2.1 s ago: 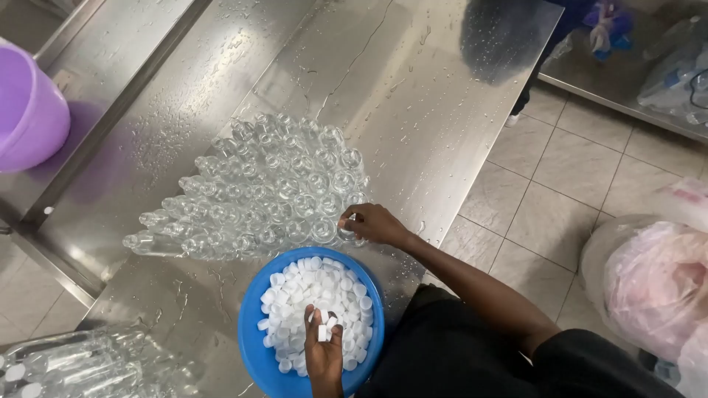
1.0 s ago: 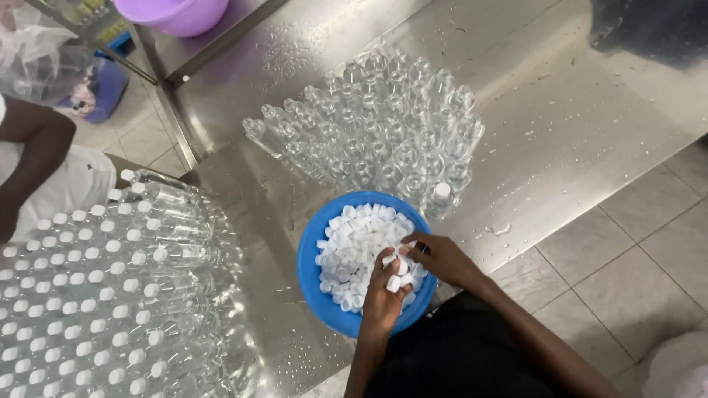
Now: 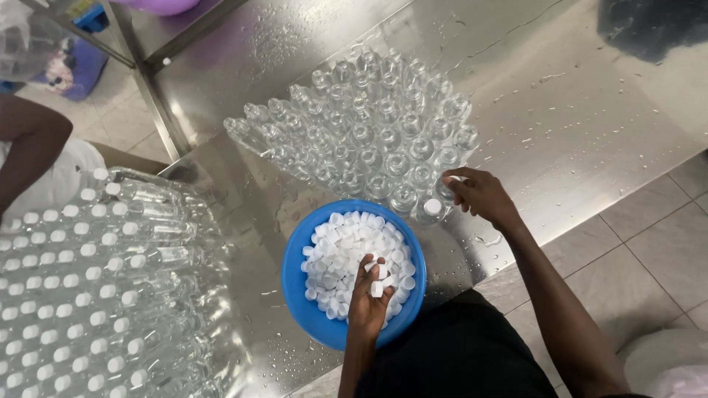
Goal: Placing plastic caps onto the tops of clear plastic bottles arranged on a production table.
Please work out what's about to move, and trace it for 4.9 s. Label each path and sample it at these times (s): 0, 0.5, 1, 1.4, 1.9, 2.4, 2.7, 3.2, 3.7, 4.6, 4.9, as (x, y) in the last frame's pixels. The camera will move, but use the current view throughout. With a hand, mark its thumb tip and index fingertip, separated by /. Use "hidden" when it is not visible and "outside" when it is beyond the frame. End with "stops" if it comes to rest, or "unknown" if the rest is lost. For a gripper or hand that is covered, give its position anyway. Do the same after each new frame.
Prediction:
white plastic cap: hidden hidden (383, 264) (412, 194) stops
white plastic cap: hidden hidden hidden hidden hidden hidden (381, 255) (425, 174) (423, 175) hidden hidden
handful of white plastic caps: (377, 282) (383, 272) (381, 279) (374, 287) (372, 285) (379, 266) (378, 272) (378, 275) (379, 273) (379, 281) (372, 292)
left hand: (376, 269)/(372, 257) (380, 258)/(376, 249) (378, 261)/(373, 254) (373, 272)/(370, 264) (372, 270)/(369, 264) (377, 252)/(376, 245) (387, 262)/(379, 250) (388, 272)/(376, 256) (383, 265)/(374, 253) (368, 262)/(373, 248) (362, 275)/(368, 262)
right hand: (446, 180)/(442, 178) (441, 191)/(457, 177) (386, 277)/(380, 249) (410, 206)/(405, 188) (403, 199)/(403, 193) (400, 216)/(394, 198) (385, 261)/(384, 251) (423, 171)/(425, 165) (422, 170)/(420, 167) (385, 194)/(375, 180) (382, 185)/(375, 176)

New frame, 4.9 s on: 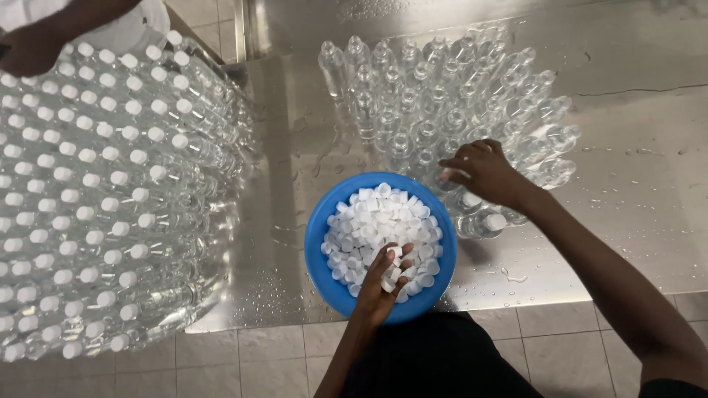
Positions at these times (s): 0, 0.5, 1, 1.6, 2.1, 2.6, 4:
white plastic cap: hidden hidden (430, 254) (476, 163) (475, 164) (485, 159) (485, 159)
white plastic cap: hidden hidden hidden hidden hidden (452, 257) (537, 173)
handful of white plastic caps: (393, 272) (400, 263) (412, 280) (403, 273) (420, 267) (433, 274) (292, 317)
left hand: (392, 252)/(400, 243) (397, 244)/(408, 236) (423, 261)/(433, 253) (407, 255)/(415, 236) (423, 247)/(433, 243) (445, 257)/(450, 234) (289, 297)/(295, 282)
right hand: (448, 177)/(443, 165) (447, 172)/(444, 170) (432, 273)/(418, 252) (476, 165)/(467, 154) (477, 158)/(467, 155) (454, 267)/(440, 247) (534, 168)/(537, 190)

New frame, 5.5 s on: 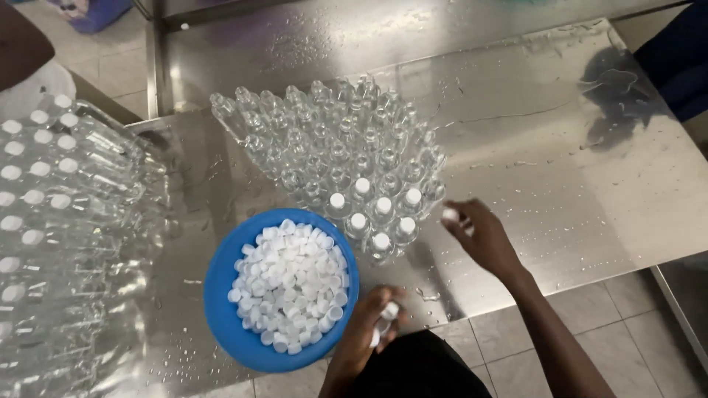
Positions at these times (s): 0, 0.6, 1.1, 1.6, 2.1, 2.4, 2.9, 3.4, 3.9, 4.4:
white plastic cap: (450, 214) (442, 174) (439, 187) stops
white plastic cap: hidden hidden hidden (359, 284) (397, 257) (423, 170) stops
white plastic cap: hidden hidden hidden hidden hidden hidden hidden (347, 264) (371, 242) (395, 183)
handful of white plastic caps: (384, 322) (261, 372) (266, 346) (344, 320) (373, 306) (338, 314) (319, 319) (340, 295) (353, 296) (337, 311)
left hand: (387, 293)/(405, 295) (246, 357)/(267, 342) (265, 322)/(275, 306) (352, 280)/(370, 290) (389, 272)/(398, 256) (336, 276)/(349, 272) (316, 287)/(323, 280) (340, 265)/(340, 252) (348, 247)/(358, 228) (316, 274)/(339, 279)
right hand: (446, 222)/(443, 205) (437, 170)/(437, 182) (438, 179)/(434, 180) (441, 195)/(441, 179) (399, 275)/(386, 254) (421, 181)/(416, 162) (415, 168)/(410, 172) (417, 172)/(411, 168) (371, 259)/(363, 246) (396, 180)/(390, 178)

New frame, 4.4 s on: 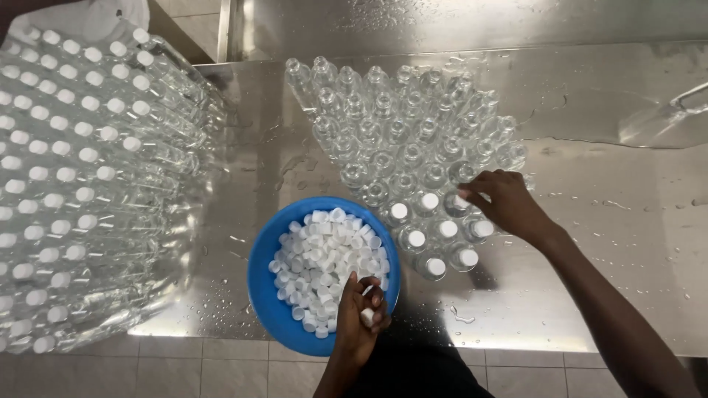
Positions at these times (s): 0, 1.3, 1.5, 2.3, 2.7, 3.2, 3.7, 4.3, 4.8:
white plastic cap: hidden (376, 249) (376, 193) (376, 183) (376, 180) (383, 180) (373, 188) stops
white plastic cap: hidden hidden hidden hidden hidden hidden (312, 268) (468, 166) (468, 164)
handful of white plastic caps: hidden hidden hidden hidden hidden (314, 224) (312, 282) (319, 284) (336, 278)
left hand: (355, 273)/(377, 284) (363, 257)/(373, 247) (342, 260)/(351, 251) (342, 246)/(315, 208) (337, 248)/(342, 219) (329, 226)/(328, 223) (312, 257)/(333, 255) (319, 273)/(325, 258) (335, 263)/(340, 256)
right hand: (462, 195)/(456, 189) (378, 260)/(368, 240) (373, 201)/(374, 182) (377, 179)/(377, 173) (377, 179)/(378, 175) (381, 182)/(383, 164) (314, 269)/(310, 251) (466, 165)/(469, 156) (468, 163)/(467, 160)

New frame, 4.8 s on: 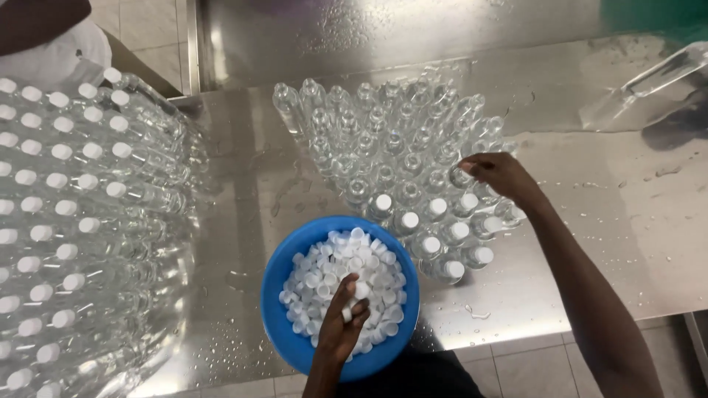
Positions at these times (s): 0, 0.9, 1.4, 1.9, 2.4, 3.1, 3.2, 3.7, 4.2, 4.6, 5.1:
white plastic cap: hidden (400, 262) (437, 176) stops
white plastic cap: hidden hidden hidden (364, 297) (375, 303) (410, 189) (410, 186) (410, 188) stops
white plastic cap: hidden hidden hidden hidden hidden hidden hidden (361, 298) (357, 289) (353, 267) (356, 182)
handful of white plastic caps: (355, 301) (371, 304) (348, 317) (362, 321) (371, 323) (342, 324) (342, 322) (360, 319) (357, 315) (340, 322) (320, 337)
left hand: (353, 285)/(355, 277) (377, 281)/(373, 274) (341, 294)/(359, 281) (355, 295)/(372, 279) (359, 288)/(384, 277) (334, 302)/(345, 307) (334, 301)/(346, 304) (355, 292)/(371, 279) (347, 285)/(364, 281) (315, 292)/(348, 281) (317, 320)/(316, 323)
right hand: (466, 167)/(462, 164) (400, 270)/(389, 255) (434, 178)/(432, 171) (437, 177)/(431, 171) (376, 305)/(360, 292) (405, 197)/(404, 181) (409, 187)/(403, 181) (407, 186)/(403, 184) (358, 297)/(349, 274) (345, 280)/(333, 273) (351, 182)/(353, 178)

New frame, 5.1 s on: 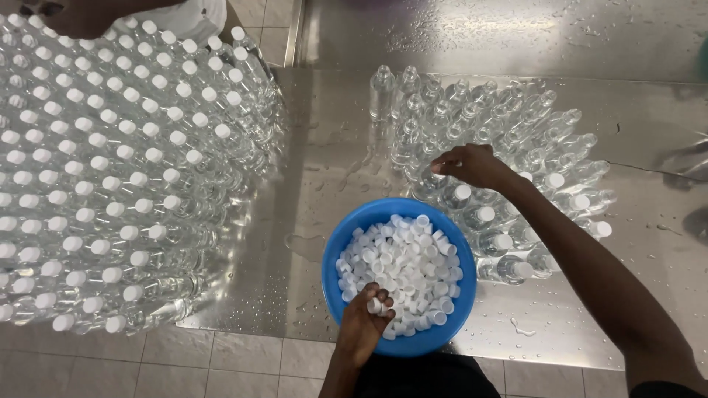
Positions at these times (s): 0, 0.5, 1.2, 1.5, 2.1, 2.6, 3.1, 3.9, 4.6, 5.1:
white plastic cap: hidden hidden (422, 272) (465, 176) (472, 162) stops
white plastic cap: hidden hidden hidden hidden hidden (422, 280) (475, 200) (501, 160) (500, 156) (503, 164)
handful of white plastic caps: (376, 305) (394, 290) (423, 291) (420, 288) (382, 297) hidden hidden hidden hidden hidden
handful of white plastic caps: hidden hidden hidden hidden hidden hidden hidden hidden (378, 266) (393, 293)
left hand: (376, 289)/(374, 292) (387, 273)/(404, 267) (408, 265)/(434, 256) (428, 291)/(431, 265) (386, 287)/(384, 282) (433, 284)/(425, 274) (446, 272)/(427, 241) (377, 277)/(367, 256) (394, 274)/(386, 261) (399, 273)/(403, 277)
right hand: (433, 168)/(432, 167) (435, 167)/(433, 166) (422, 277)/(407, 268) (465, 173)/(457, 165) (471, 160)/(467, 160) (479, 180)/(478, 178) (487, 200)/(474, 191) (506, 158)/(501, 153) (495, 154)/(495, 150) (417, 274)/(407, 250)

